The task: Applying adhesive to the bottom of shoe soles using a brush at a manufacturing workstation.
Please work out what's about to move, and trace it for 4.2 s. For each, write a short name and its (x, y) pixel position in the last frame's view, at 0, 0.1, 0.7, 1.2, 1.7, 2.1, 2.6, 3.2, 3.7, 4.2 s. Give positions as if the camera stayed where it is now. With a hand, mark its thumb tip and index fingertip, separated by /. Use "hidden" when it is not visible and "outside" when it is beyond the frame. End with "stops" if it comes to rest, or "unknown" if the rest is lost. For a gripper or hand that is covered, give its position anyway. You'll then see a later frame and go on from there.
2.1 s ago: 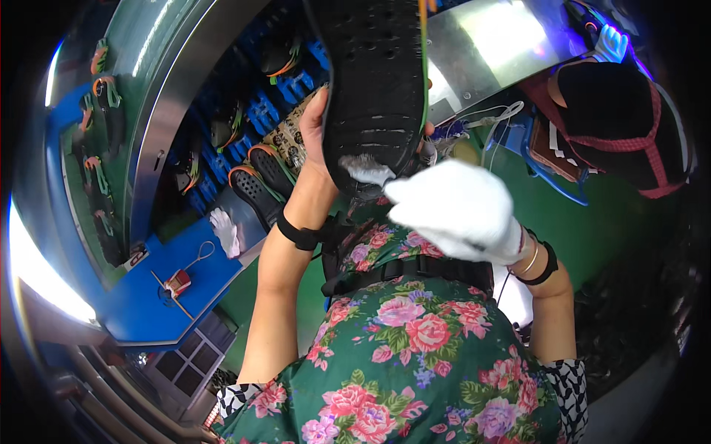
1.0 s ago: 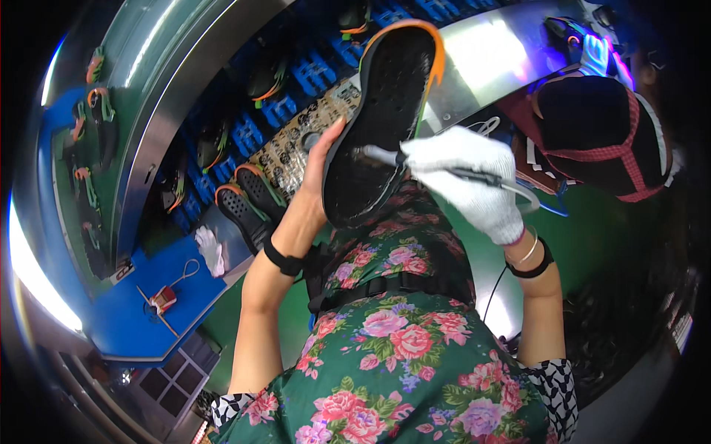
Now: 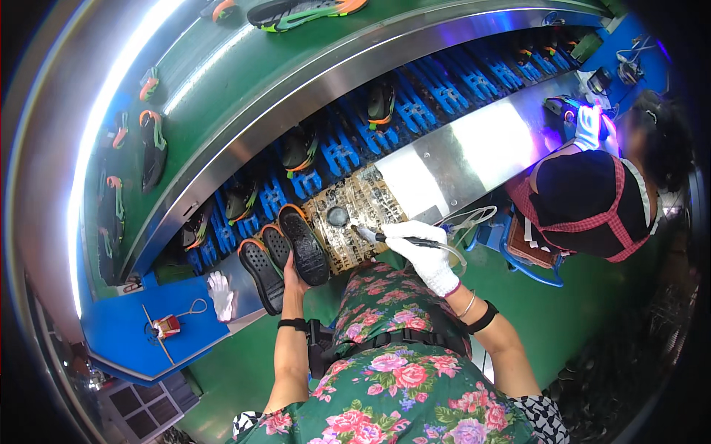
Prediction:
glue brush with feed tube: (382, 238) (378, 240) (409, 226) (418, 228) (415, 229) (437, 229) (387, 235) (389, 179) (356, 225) (371, 221)
black sole with orange heel: (306, 11) (306, 11) (305, 5) (292, 31) (285, 35) (317, 181) (361, 224) (377, 228) (376, 227) (371, 226)
left hand: (293, 250)/(309, 244) (288, 257)/(297, 249) (324, 17)/outside (259, 54)/(264, 51) (273, 56)/(246, 47) (311, 199)/(316, 169) (342, 243)/(372, 198) (326, 229)/(379, 198) (323, 233)/(387, 215) (318, 230)/(372, 196)
right hand: (392, 242)/(389, 231) (389, 245)/(384, 233) (419, 235)/(419, 222) (430, 236)/(428, 224) (427, 235)/(427, 221) (454, 243)/(458, 224) (411, 268)/(409, 255) (397, 262)/(390, 249) (386, 262)/(376, 248) (392, 254)/(389, 241)

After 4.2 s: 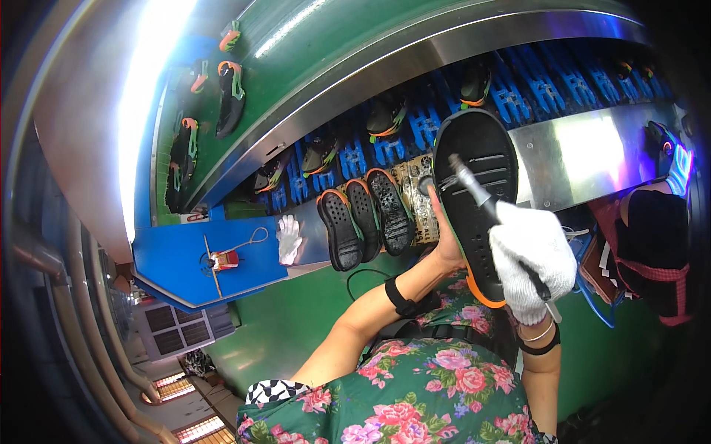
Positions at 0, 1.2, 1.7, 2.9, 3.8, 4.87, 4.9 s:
glue brush with feed tube: (484, 200) (474, 226) (487, 240) (491, 247) (503, 257) stops
black sole with orange heel: (478, 205) (458, 183) (449, 179) (464, 161) (467, 158) (473, 156) (475, 154)
left hand: (416, 194)/(481, 172) (401, 183)/(499, 203) (388, 180)/(488, 196) (412, 160)/(491, 174) (417, 162)/(495, 171) (406, 150)/(506, 161) (407, 152)/(506, 162)
right hand: (496, 242)/(499, 228) (478, 277)/(470, 255) (491, 278)/(493, 263) (500, 278)/(507, 268) (514, 279)/(519, 272) (514, 290)/(519, 282) (513, 290)/(519, 283)

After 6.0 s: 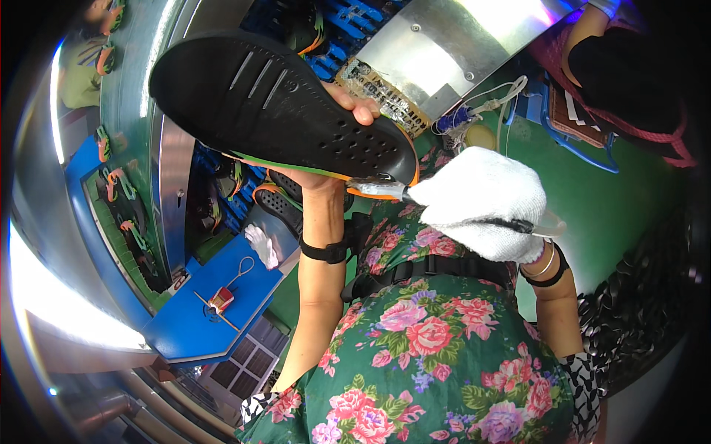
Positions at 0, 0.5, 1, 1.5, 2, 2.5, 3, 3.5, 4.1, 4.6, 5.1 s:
glue brush with feed tube: (404, 193) (397, 207) (408, 192) (416, 179) (410, 177) (396, 211) (386, 233) (388, 209) (387, 128) (384, 134) (350, 81)
black sole with orange heel: (287, 115) (276, 120) (276, 115) (286, 111) (305, 97) (346, 103) (376, 116) (403, 128) (376, 127) (360, 123) (381, 132)
left hand: (236, 158)/(325, 98) (245, 146)/(324, 100) (228, 153)/(326, 97) (239, 150)/(340, 99) (222, 158)/(346, 83) (236, 112)/(357, 51) (289, 89)/(397, 91) (379, 81)/(411, 105) (345, 114)/(385, 108) (299, 158)/(353, 123) (340, 139)/(395, 112)
right hand: (430, 227)/(423, 215) (432, 226)/(426, 216) (437, 217)/(433, 210) (446, 210)/(443, 202) (440, 206)/(433, 198) (431, 236)/(414, 232) (424, 254)/(408, 249) (420, 231)/(400, 232) (422, 145)/(410, 136) (420, 169)/(405, 154) (394, 152)/(354, 128)

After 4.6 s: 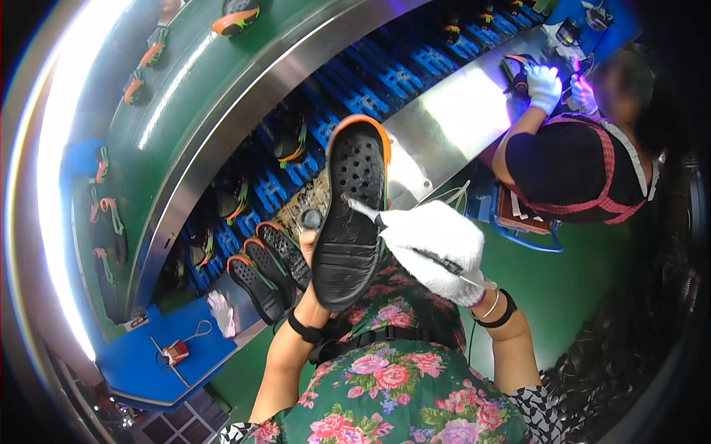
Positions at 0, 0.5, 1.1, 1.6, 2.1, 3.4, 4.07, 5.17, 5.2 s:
glue brush with feed tube: (379, 220) (366, 181) (353, 213) (340, 241) (351, 241) (352, 280) (356, 296) (345, 282) (357, 269)
black sole with orange heel: (352, 213) (363, 223) (344, 211) (325, 189) (306, 199) (347, 190) (378, 207) (303, 219) (293, 221)
left hand: (299, 232)/(349, 212) (331, 223)/(376, 209) (317, 210)/(377, 193) (296, 201)/(363, 172) (280, 199)/(333, 166) (295, 194)/(362, 184) (334, 199)/(359, 203) (271, 229)/(321, 206) (260, 237)/(311, 208)
right hand: (398, 246)/(392, 233) (384, 232)/(366, 212) (382, 251)/(367, 232) (359, 275)/(346, 267) (371, 275)/(364, 267) (379, 300)/(368, 291) (380, 313)/(366, 308) (375, 289)/(367, 284) (380, 282)/(375, 277)

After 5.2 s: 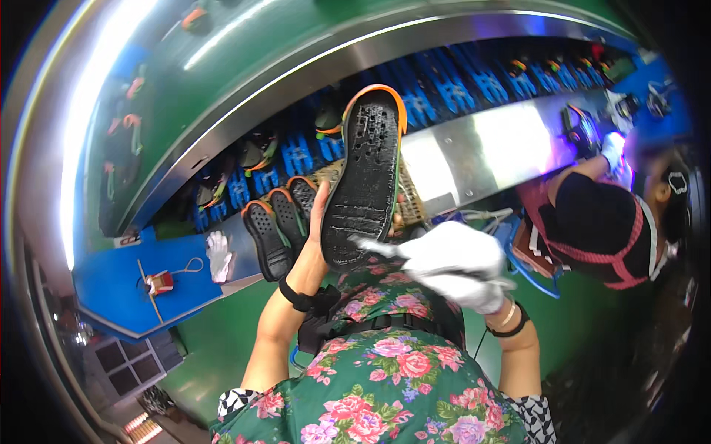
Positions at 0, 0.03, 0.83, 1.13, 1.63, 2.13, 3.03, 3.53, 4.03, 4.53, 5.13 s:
glue brush with feed tube: (397, 251) (415, 241) (418, 211) (417, 213) (438, 219) (429, 210) (382, 197) (399, 191) (393, 212) (411, 209) (407, 229)
black sole with orange heel: (364, 178) (354, 176) (312, 208) (312, 208) (312, 208) (312, 208) (312, 208) (312, 208) (312, 208) (312, 208) hidden
black sole with orange heel: hidden hidden outside outside (266, 87) (333, 153) (396, 206) (380, 196) (377, 184) (376, 184) (384, 175)
left hand: (321, 179)/(378, 173) (307, 183)/(366, 172) (294, 14)/(273, 12) (314, 2)/outside (257, 158)/(264, 149) (339, 168)/(359, 159) (340, 209)/(408, 200) (351, 196)/(407, 190) (340, 196)/(385, 185) (320, 189)/(395, 181) (351, 182)/(407, 172)
right hand: (423, 266)/(421, 259) (433, 261)/(433, 254) (430, 221)/(430, 207) (430, 222)/(430, 208) (452, 229)/(453, 214) (459, 220)/(461, 203) (402, 243)/(392, 226) (411, 239)/(403, 213) (405, 256)/(398, 238) (423, 251)/(417, 234) (419, 268)/(417, 251)

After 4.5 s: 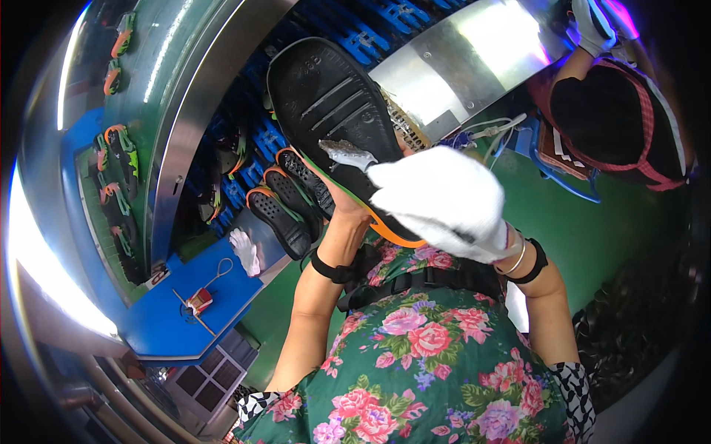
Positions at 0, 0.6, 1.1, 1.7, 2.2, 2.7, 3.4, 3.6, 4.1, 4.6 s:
glue brush with feed tube: (371, 165) (379, 188) (379, 202) (390, 199) (402, 194) (405, 203) (410, 201) (403, 205) stops
black sole with orange heel: (344, 139) (331, 134) (324, 129) (313, 122) (312, 115) (320, 107) (338, 99) (338, 103) (339, 101) (330, 99)
left hand: (294, 164)/(366, 126) (301, 156)/(365, 116) (271, 155)/(359, 112) (247, 167)/(346, 110) (250, 159)/(350, 106) (254, 153)/(357, 107) (247, 163)/(372, 97) (247, 151)/(369, 87) (264, 135)/(364, 81) (270, 134)/(373, 94)
right hand: (404, 210)/(386, 195) (409, 227)/(395, 213) (410, 234)/(400, 222) (419, 227)/(414, 217) (427, 216)/(429, 210) (428, 220)/(425, 205) (438, 225)/(435, 215) (429, 235)/(424, 229) (437, 232)/(433, 222) (435, 243)/(430, 232)

